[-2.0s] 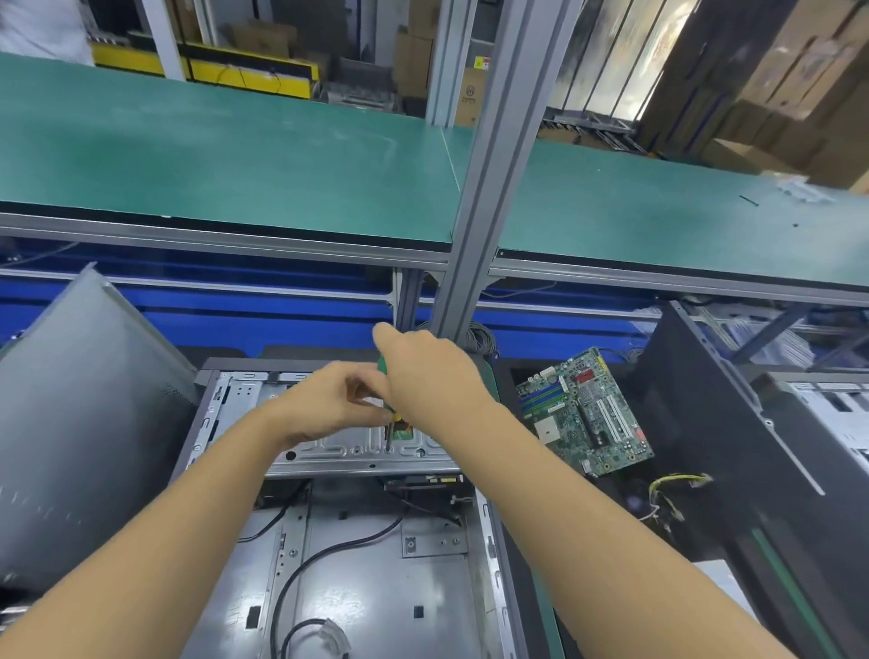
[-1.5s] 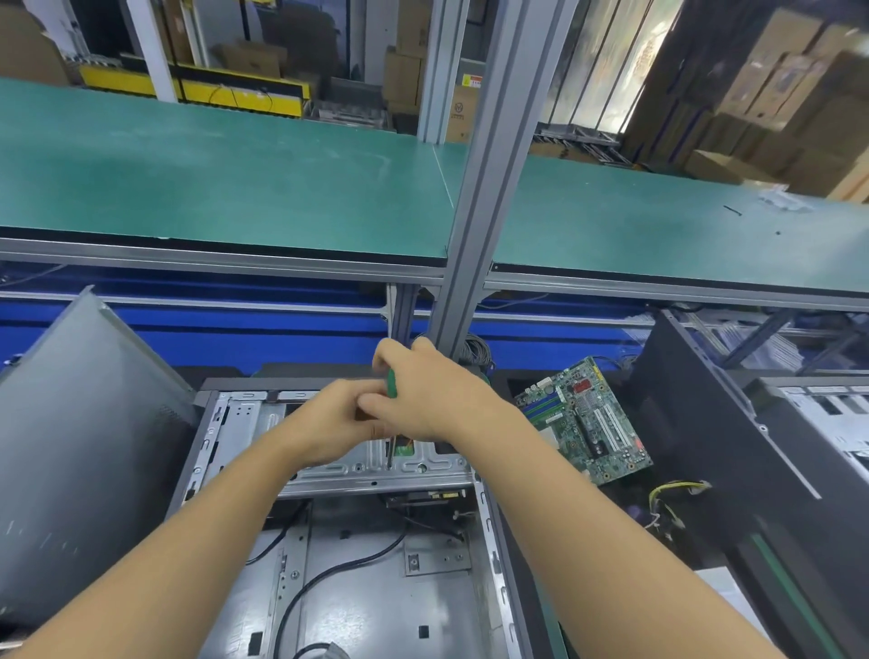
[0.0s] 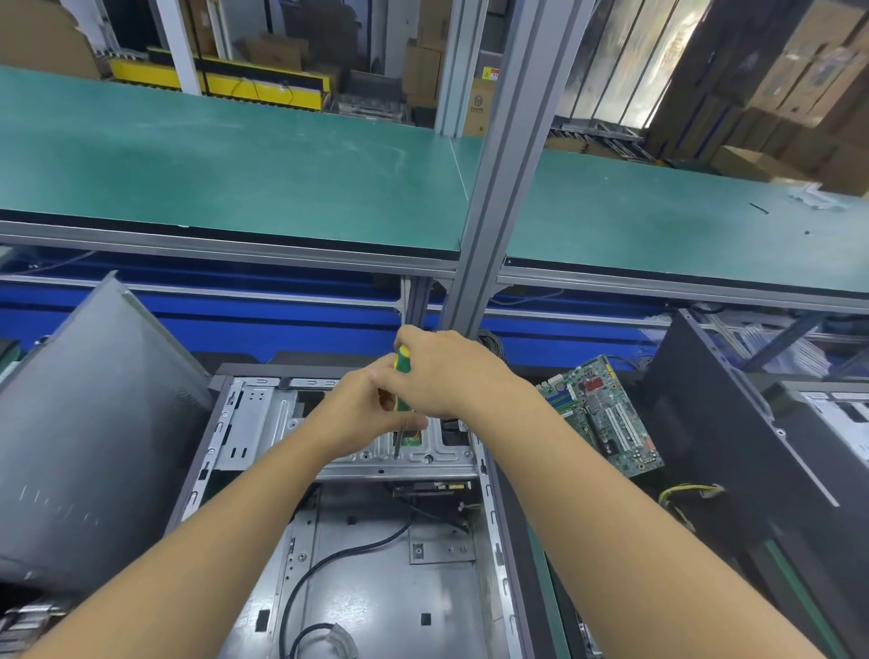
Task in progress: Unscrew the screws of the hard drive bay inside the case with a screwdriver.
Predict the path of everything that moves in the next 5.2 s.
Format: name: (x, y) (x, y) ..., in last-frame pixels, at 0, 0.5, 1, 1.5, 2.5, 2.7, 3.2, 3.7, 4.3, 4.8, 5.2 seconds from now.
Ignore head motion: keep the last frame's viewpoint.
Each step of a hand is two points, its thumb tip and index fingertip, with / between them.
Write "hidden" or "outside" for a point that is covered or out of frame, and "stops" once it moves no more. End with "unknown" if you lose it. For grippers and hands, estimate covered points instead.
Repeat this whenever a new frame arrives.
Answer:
green and yellow screwdriver: (402, 399) (403, 406) (406, 402) (404, 405) (409, 391) (403, 411) (402, 410) (405, 419) (406, 417) (482, 383) (664, 454)
left hand: (429, 421)/(417, 390) (412, 424)/(414, 399) (410, 418)/(423, 402) (423, 423)/(426, 400) (428, 424)/(428, 408) (428, 429)/(425, 403) (430, 430)/(424, 403) (418, 446)/(411, 415) (398, 455)/(394, 451) (418, 442)/(422, 441) (615, 578)/(609, 577)
right hand: (379, 364)/(401, 359) (410, 382)/(393, 391) (398, 374)/(399, 370) (401, 361)/(416, 356) (380, 385)/(406, 348) (392, 360)/(423, 356) (382, 358)/(423, 361) (385, 356)/(421, 361) (409, 381)/(393, 363) (490, 354)/(481, 337) (688, 417)/(684, 407)

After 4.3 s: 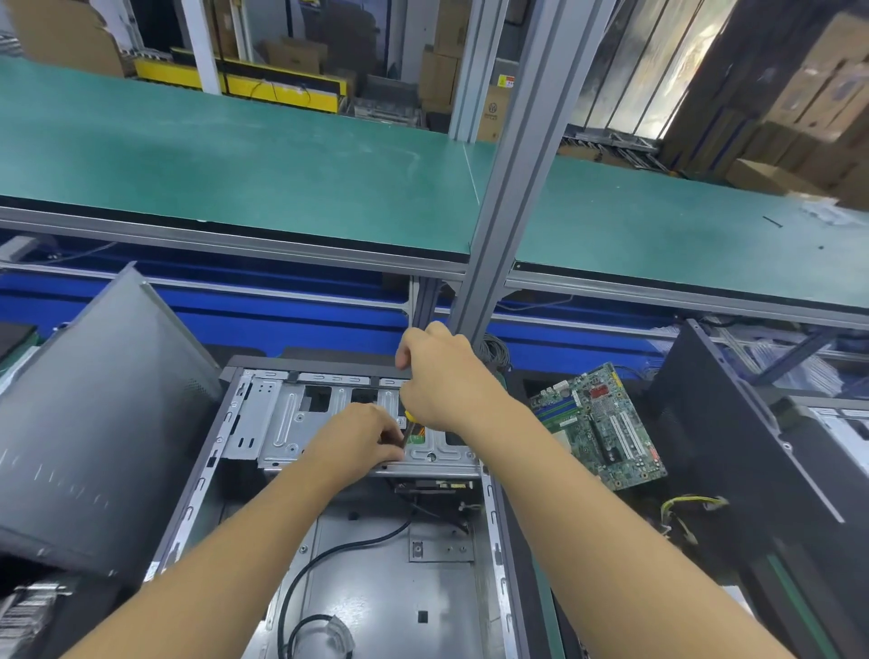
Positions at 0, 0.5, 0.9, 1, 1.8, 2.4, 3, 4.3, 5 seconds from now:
green and yellow screwdriver: (411, 413) (487, 382) (666, 460) (711, 493) (583, 394) (487, 382) (486, 378) (490, 371) (483, 392)
left hand: (402, 452)/(398, 448) (422, 440)/(426, 439) (613, 584)/(608, 583) (620, 605)/(613, 604) (532, 436)/(551, 429) (469, 413)/(474, 411) (472, 409)/(477, 407) (494, 390)/(495, 369) (434, 466)/(398, 523)
right hand: (415, 378)/(400, 360) (495, 354)/(487, 337) (692, 424)/(688, 414) (733, 455)/(734, 449) (597, 346)/(607, 342) (481, 344)/(488, 343) (478, 339)/(485, 335) (484, 342)/(500, 337) (474, 358)/(468, 342)

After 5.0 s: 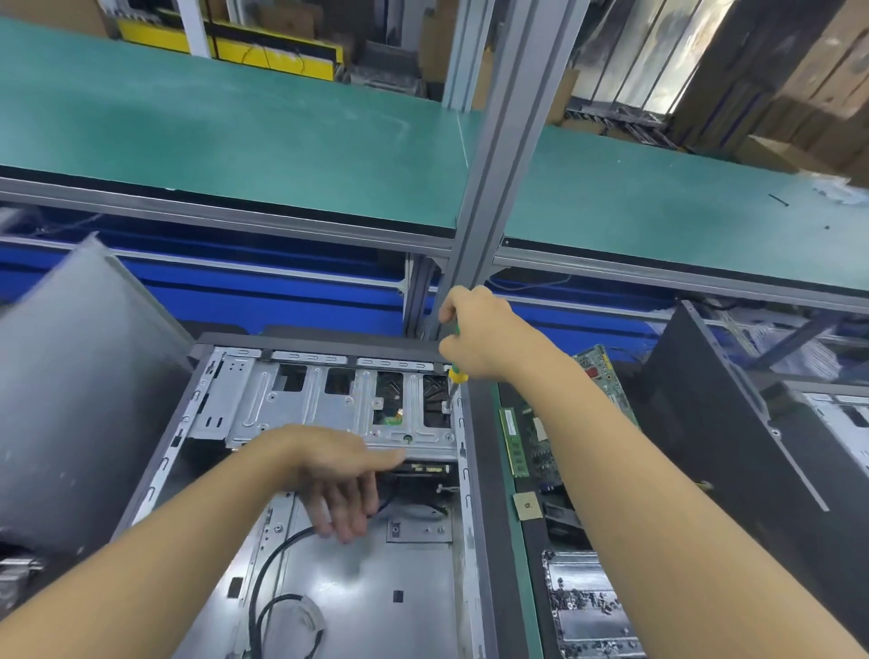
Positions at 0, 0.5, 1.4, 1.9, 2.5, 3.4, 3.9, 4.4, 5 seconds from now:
green and yellow screwdriver: (459, 374) (457, 370) (462, 371) (460, 372) (459, 372) (463, 370) (463, 366) (460, 369) (455, 356)
black hard drive with green circuit board: (418, 467) (418, 467) (419, 465) (421, 464) (419, 465) (420, 465) (419, 466) (418, 467) (394, 465)
left hand: (407, 448)/(369, 505) (416, 448)/(418, 445) (414, 449)/(415, 444) (413, 448)/(415, 441) (414, 447)/(418, 442) (415, 447)/(418, 444) (415, 447)/(417, 444) (415, 448)/(418, 442) (385, 444)/(392, 443)
right hand: (450, 338)/(445, 321) (464, 334)/(449, 322) (470, 338)/(462, 320) (464, 344)/(451, 327) (438, 315)/(471, 310) (449, 316)/(473, 316) (463, 317)/(473, 315) (462, 338)/(440, 328) (471, 318)/(460, 309)

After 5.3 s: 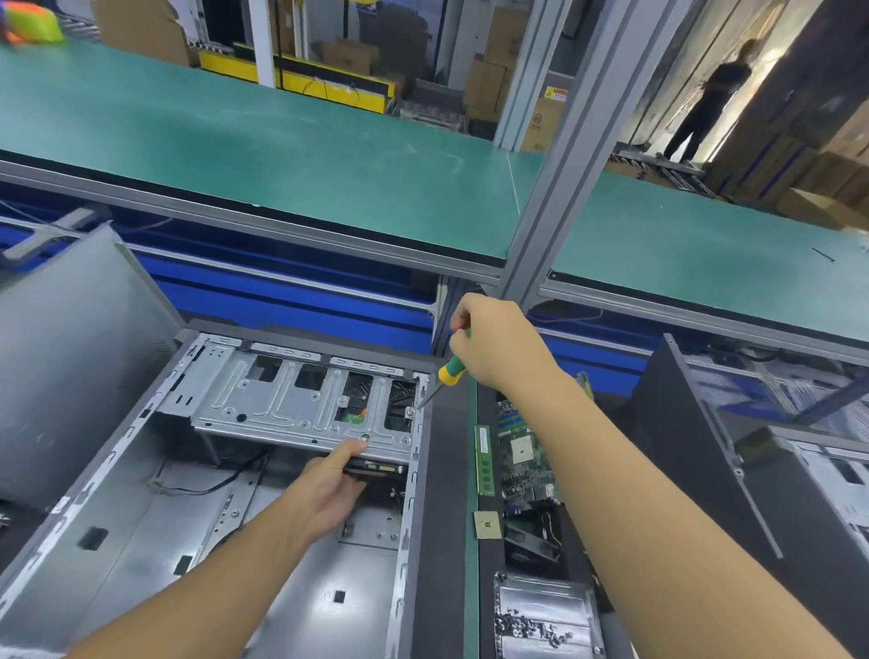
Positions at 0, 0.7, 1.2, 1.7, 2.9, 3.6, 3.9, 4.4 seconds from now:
green and yellow screwdriver: (452, 371) (288, 331) (186, 316) (27, 295) outside outside outside outside
black hard drive with green circuit board: (376, 466) (257, 448) (158, 432) (72, 416) outside outside outside outside
left hand: (369, 443)/(377, 447) (236, 421)/(250, 425) (129, 401)/(156, 403) (28, 386)/(37, 388) outside outside outside outside
right hand: (468, 332)/(458, 329) (288, 291)/(301, 289) (185, 278)/(208, 280) (12, 239)/(55, 247) outside outside outside outside

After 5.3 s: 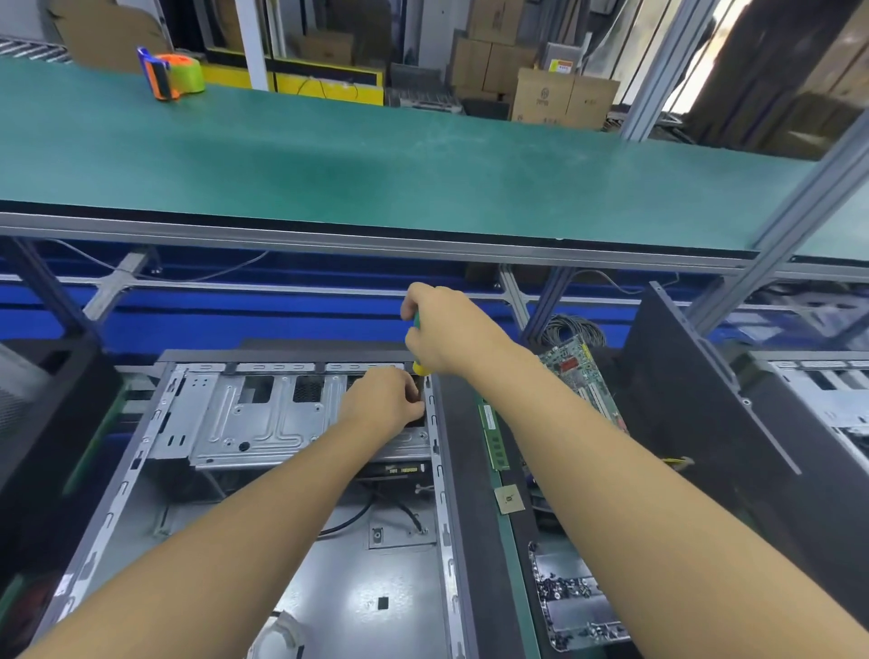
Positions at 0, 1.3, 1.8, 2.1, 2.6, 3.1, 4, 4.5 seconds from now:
green and yellow screwdriver: (420, 364) (430, 361) (430, 361) (435, 356) (517, 349) (679, 448) (607, 470) (435, 437)
left hand: (415, 401)/(411, 407) (418, 407)/(418, 404) (415, 409)/(417, 409) (419, 405)/(414, 403) (445, 394)/(452, 392) (600, 537)/(601, 543) (493, 466)/(514, 473) (362, 478)/(366, 491)
right hand: (419, 326)/(410, 314) (425, 313)/(434, 321) (420, 313)/(430, 315) (432, 306)/(439, 308) (530, 300)/(536, 292) (684, 390)/(706, 403) (599, 392)/(615, 408) (421, 437)/(428, 438)

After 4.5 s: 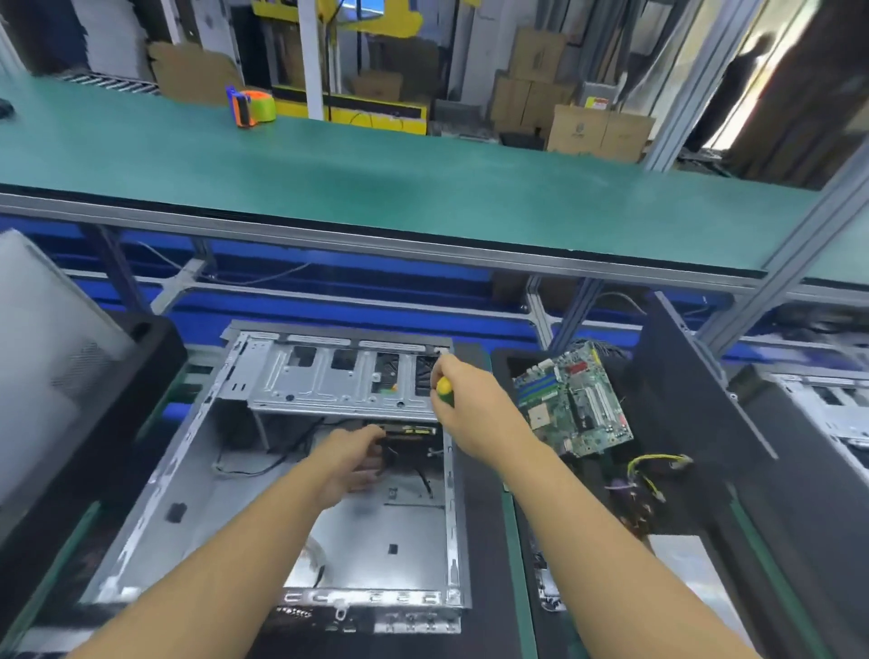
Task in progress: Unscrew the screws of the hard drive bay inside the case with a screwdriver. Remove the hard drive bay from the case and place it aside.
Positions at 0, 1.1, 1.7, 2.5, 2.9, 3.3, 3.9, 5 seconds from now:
green and yellow screwdriver: (445, 390) (415, 380) (408, 420) (619, 373) (706, 445) (781, 474) (741, 510) outside
black hard drive with green circuit board: (406, 432) (406, 448) (341, 482) (535, 383) (629, 451) (703, 473) (684, 509) (693, 566)
left hand: (383, 434)/(385, 445) (397, 446)/(395, 450) (324, 480)/(323, 473) (510, 372)/(504, 353) (601, 441)/(565, 414) (614, 635)/(604, 510) (639, 522)/(630, 510) (659, 523)/(647, 499)
right hand: (433, 390)/(439, 390) (401, 389)/(403, 379) (401, 426)/(387, 419) (580, 369)/(585, 359) (665, 443)/(674, 437) (742, 462)/(758, 458) (731, 504)/(747, 519) (742, 602)/(745, 615)

